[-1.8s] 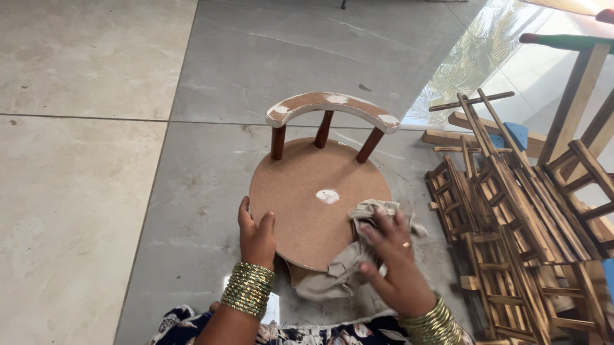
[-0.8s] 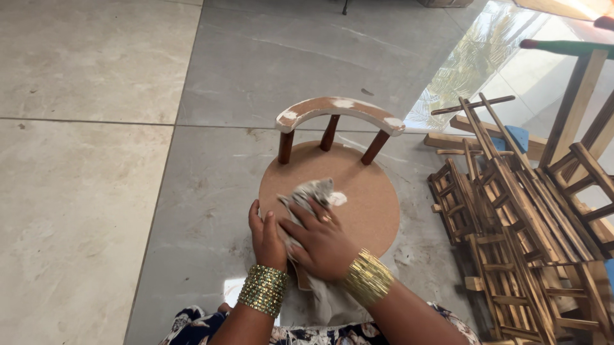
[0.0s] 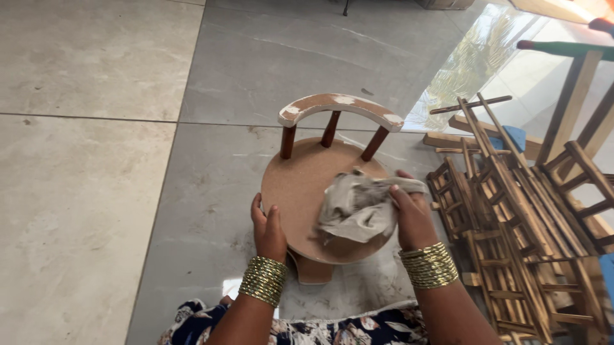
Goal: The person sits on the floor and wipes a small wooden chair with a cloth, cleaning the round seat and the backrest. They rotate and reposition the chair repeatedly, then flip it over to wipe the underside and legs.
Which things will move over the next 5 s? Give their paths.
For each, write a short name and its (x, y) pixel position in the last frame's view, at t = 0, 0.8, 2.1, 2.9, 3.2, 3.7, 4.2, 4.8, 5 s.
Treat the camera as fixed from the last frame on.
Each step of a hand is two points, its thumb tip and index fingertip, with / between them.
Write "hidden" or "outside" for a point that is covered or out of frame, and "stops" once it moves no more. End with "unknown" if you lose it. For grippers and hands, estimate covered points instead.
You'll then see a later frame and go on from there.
gray wiping cloth: (359, 205) (292, 175) (293, 121) (334, 155) (343, 119) (333, 140) (377, 172) (373, 162) (340, 203)
right hand: (398, 187)/(395, 172) (274, 207)/(275, 179) (278, 155)/(267, 136) (330, 175)/(327, 152) (331, 126)/(365, 111) (322, 157)/(335, 136) (382, 168)/(388, 156) (370, 175)/(366, 166) (355, 229)/(341, 196)

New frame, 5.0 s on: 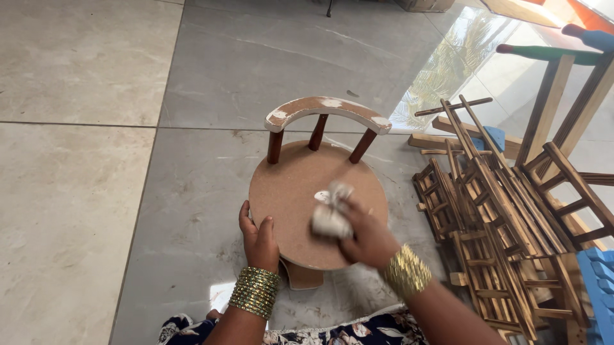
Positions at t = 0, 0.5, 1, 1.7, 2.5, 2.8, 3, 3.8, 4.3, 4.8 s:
gray wiping cloth: (332, 213) (352, 208) (321, 229) (293, 238) (310, 233) (383, 227) (392, 257) (354, 227) (335, 200) (318, 176)
left hand: (268, 219)/(249, 202) (268, 219)/(249, 202) (266, 217)/(248, 201) (254, 216)/(250, 202) (242, 213)/(268, 198) (248, 215)/(265, 204) (248, 216)/(256, 205) (248, 218)/(256, 208) (255, 219)/(258, 209) (256, 219)/(260, 211)
right hand: (347, 239)/(333, 205) (366, 195)/(368, 182) (288, 186)/(298, 159) (263, 209)/(263, 180) (298, 269)/(289, 240) (380, 254)/(379, 218) (400, 240)/(404, 227) (336, 268)/(332, 240) (317, 188)/(324, 164) (302, 155)/(324, 134)

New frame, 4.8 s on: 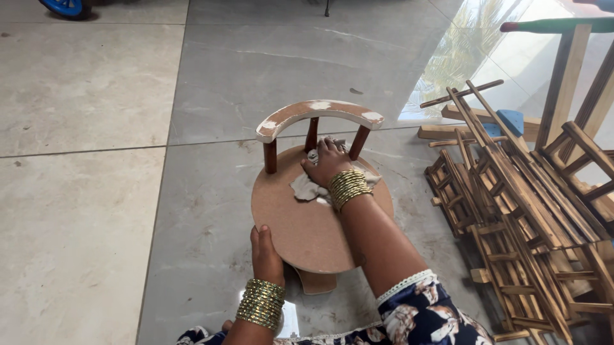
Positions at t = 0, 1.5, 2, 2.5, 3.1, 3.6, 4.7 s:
gray wiping cloth: (321, 180) (281, 205) (354, 241) (383, 233) (367, 281) (336, 300) hidden
left hand: (263, 228)/(267, 219) (251, 232)/(266, 218) (250, 233)/(268, 222) (251, 232)/(266, 221) (282, 262)/(325, 267) (294, 270)/(314, 267) (293, 245)/(274, 230)
right hand: (304, 161)/(324, 138) (253, 216)/(252, 189) (347, 267)/(340, 252) (397, 217)/(392, 201) (362, 290)/(363, 272) (341, 308)/(327, 291) (369, 229)/(362, 220)

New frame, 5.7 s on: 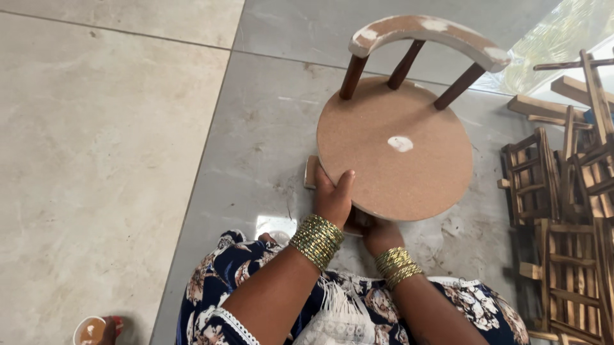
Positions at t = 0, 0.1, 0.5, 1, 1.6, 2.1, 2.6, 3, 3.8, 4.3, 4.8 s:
gray wiping cloth: hidden hidden hidden hidden hidden (308, 183) (346, 234) hidden hidden (362, 239) (410, 181)
left hand: (350, 172)/(337, 159) (349, 171)/(336, 157) (346, 172)/(332, 157) (346, 172)/(333, 156) (335, 160)/(345, 159) stops
right hand: (365, 223)/(364, 206) (360, 231)/(356, 217) (374, 207)/(377, 195) (335, 231)/(332, 209) (329, 218)/(334, 198) (317, 170)/(317, 167) (362, 248)/(354, 246) (377, 198)/(378, 182) (383, 196)/(384, 175) (386, 254)/(361, 240) (378, 217)/(366, 193)

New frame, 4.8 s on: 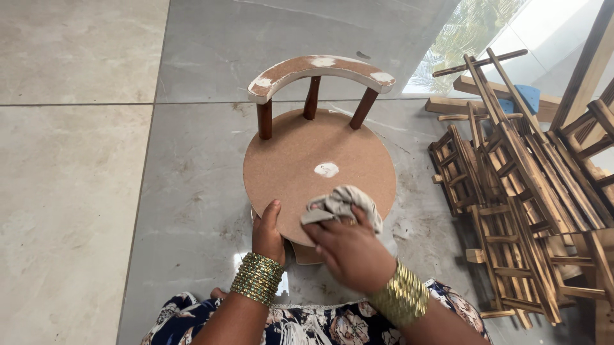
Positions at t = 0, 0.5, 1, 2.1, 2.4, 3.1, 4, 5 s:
small round wooden chair: (320, 166) (321, 165) (321, 165) (318, 166) (318, 166) (317, 166) (313, 168) (335, 182)
gray wiping cloth: (342, 207) (341, 118) (363, 208) (356, 268) (427, 206) (385, 217) hidden hidden
left hand: (274, 203)/(276, 192) (279, 203)/(282, 194) (277, 203)/(283, 194) (270, 211)/(253, 184) (252, 195)/(254, 185) (267, 217)/(258, 201) (320, 216)/(308, 208) (308, 219)/(297, 205)
right hand: (319, 249)/(305, 228) (305, 141)/(302, 116) (336, 251)/(321, 224) (364, 223)/(386, 206) (440, 207)/(455, 188) (378, 222)/(397, 213) (336, 186)/(339, 177) (340, 210)/(340, 200)

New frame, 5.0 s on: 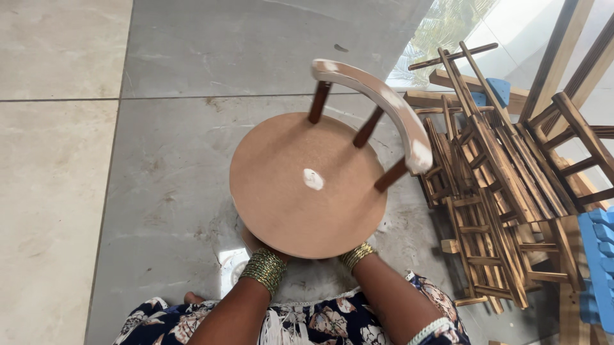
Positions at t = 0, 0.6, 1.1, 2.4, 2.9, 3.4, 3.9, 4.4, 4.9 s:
small round wooden chair: (313, 177) (298, 175) (299, 170) (293, 176) (287, 176) (284, 175) (289, 176) (297, 176) (298, 173)
gray wiping cloth: hidden hidden (295, 280) (362, 181) (406, 193) (382, 218) (375, 213) (413, 168) (371, 80)
left hand: (286, 215)/(275, 202) (288, 209)/(280, 197) (283, 212)/(278, 200) (276, 234)/(277, 225) (269, 236)/(271, 228) (261, 236)/(266, 230) (266, 231)/(269, 227) (277, 230)/(276, 218) (280, 229)/(281, 217)
right hand: (319, 206)/(319, 195) (326, 208)/(330, 194) (297, 290)/(287, 270) (352, 187)/(362, 171) (394, 203)/(398, 183) (374, 225)/(375, 201) (376, 222)/(371, 198) (386, 202)/(385, 166) (355, 110)/(349, 78)

